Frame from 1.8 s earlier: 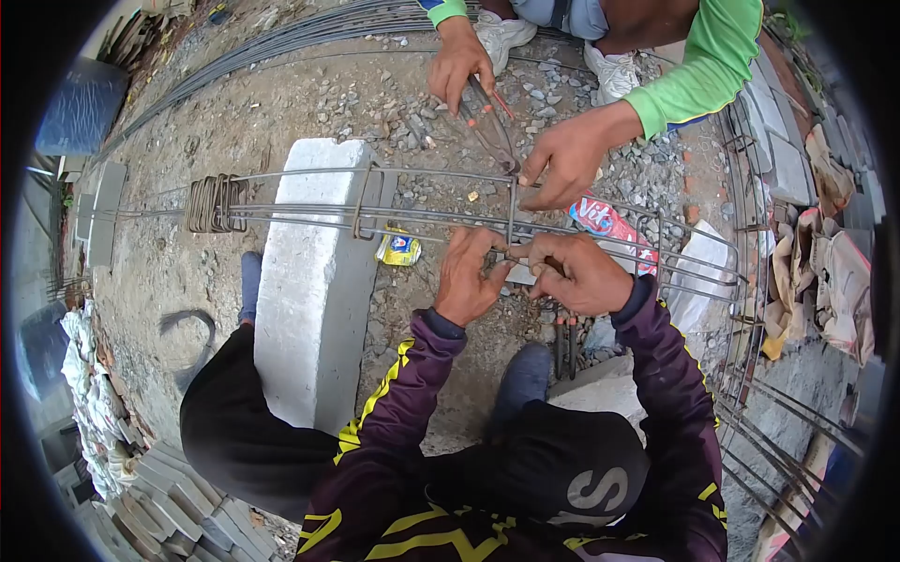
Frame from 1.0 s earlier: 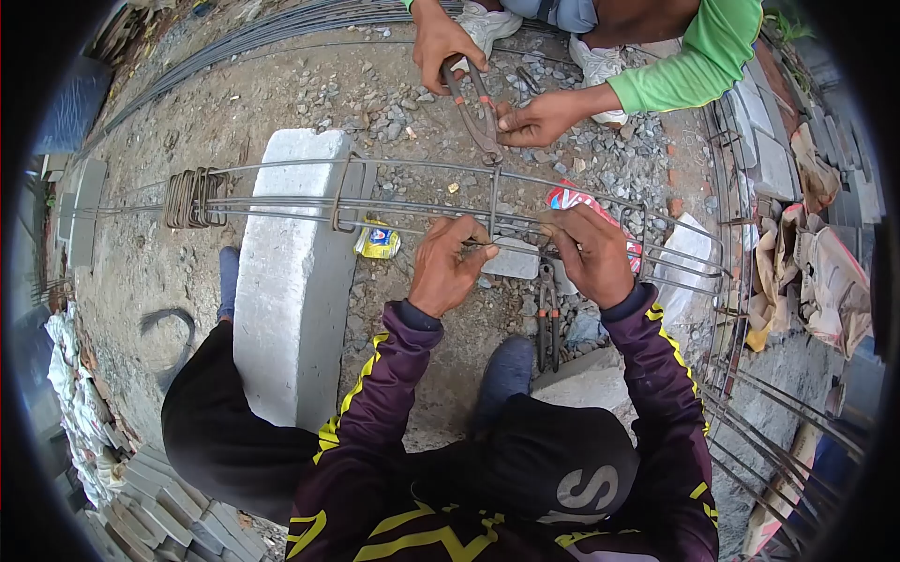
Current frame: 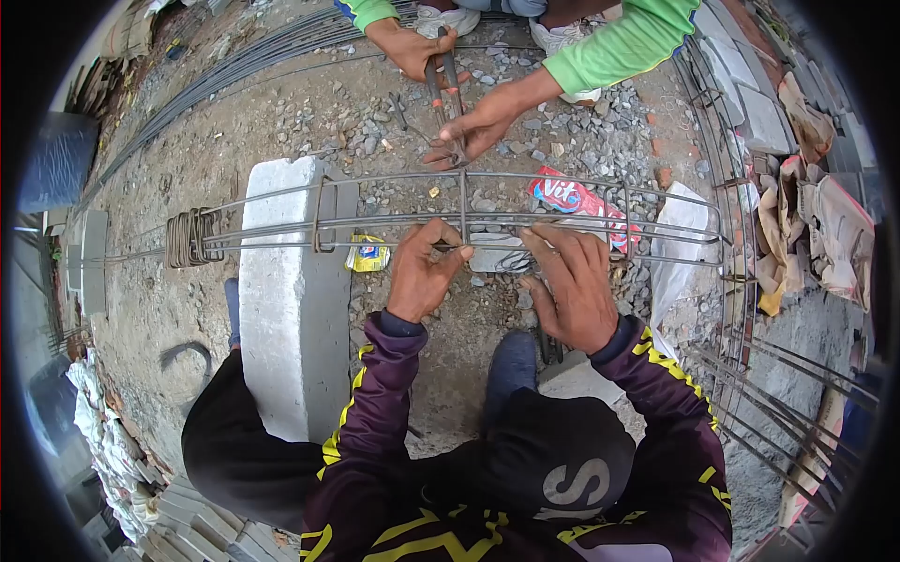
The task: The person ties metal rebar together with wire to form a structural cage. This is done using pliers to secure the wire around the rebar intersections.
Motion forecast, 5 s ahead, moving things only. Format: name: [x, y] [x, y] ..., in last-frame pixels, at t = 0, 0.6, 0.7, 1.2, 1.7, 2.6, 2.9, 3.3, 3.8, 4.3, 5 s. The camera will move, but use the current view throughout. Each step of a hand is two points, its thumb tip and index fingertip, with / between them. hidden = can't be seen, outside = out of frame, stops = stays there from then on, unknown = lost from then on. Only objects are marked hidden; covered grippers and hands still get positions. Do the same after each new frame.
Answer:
pliers with orange and black handles: [550, 344] [550, 344] [550, 344] [550, 344] [550, 344] [550, 344] [550, 344] [550, 344] [550, 344] [550, 344] [540, 302]
short piece of tie wire: [458, 247] [480, 250] [478, 250] [470, 253] [469, 254] [464, 259] [450, 256] [456, 252] [464, 252] [464, 266] [463, 253]
left hand: [467, 254]/[453, 247] [467, 256]/[454, 250] [467, 254]/[453, 249] [467, 254]/[455, 248] [467, 254]/[456, 249] [453, 269]/[446, 254] [453, 267]/[437, 239] [453, 267]/[412, 215] [457, 269]/[421, 216] [457, 265]/[436, 225] [464, 258]/[456, 246]
right hand: [534, 277]/[534, 236] [528, 255]/[518, 229] [532, 257]/[518, 233] [493, 260]/[486, 243] [479, 255]/[467, 245] [472, 296]/[466, 264] [442, 259]/[436, 252] [451, 234]/[453, 229] [471, 241]/[467, 230] [477, 290]/[470, 290] [532, 324]/[543, 321]

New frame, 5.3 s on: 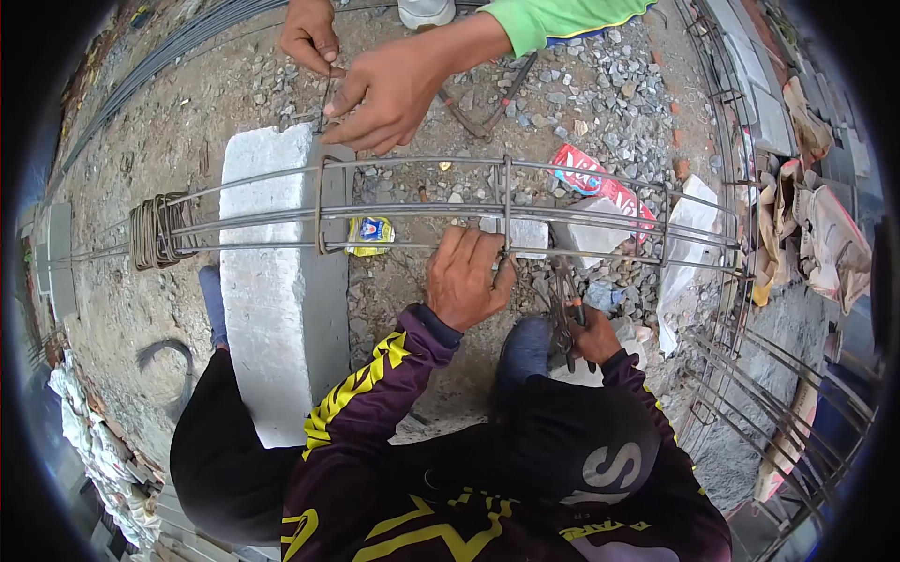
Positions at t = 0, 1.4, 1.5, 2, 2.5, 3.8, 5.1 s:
pliers with orange and black handles: [568, 302] [544, 282] [551, 291] [578, 234] [572, 253] [521, 300] [517, 305]
short piece of tie wire: [506, 251] [504, 255] [513, 253] [532, 239] [524, 249] [498, 250] [511, 237]
left hand: [505, 261]/[500, 245] [506, 271]/[483, 225] [504, 271]/[485, 225] [479, 271]/[454, 257] [489, 253]/[508, 240] [490, 216]/[510, 242] [492, 209]/[503, 232]
right hand: [565, 325]/[566, 323] [563, 314]/[545, 249] [574, 314]/[577, 270] [611, 227]/[596, 201] [611, 250]/[596, 226] [521, 323]/[527, 306] [501, 334]/[506, 320]

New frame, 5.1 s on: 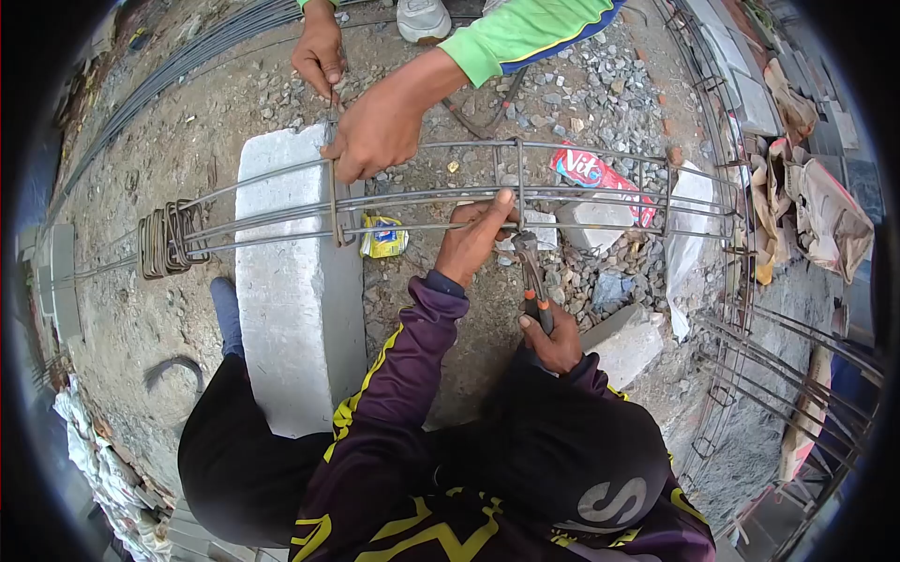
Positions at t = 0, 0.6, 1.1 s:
pliers with orange and black handles: [534, 291] [552, 300] [561, 298]
left hand: [507, 191]/[517, 217] [503, 253]/[485, 253] [556, 243]/[574, 258]
right hand: [522, 320]/[525, 308] [572, 346]/[556, 355] [564, 345]/[558, 333]

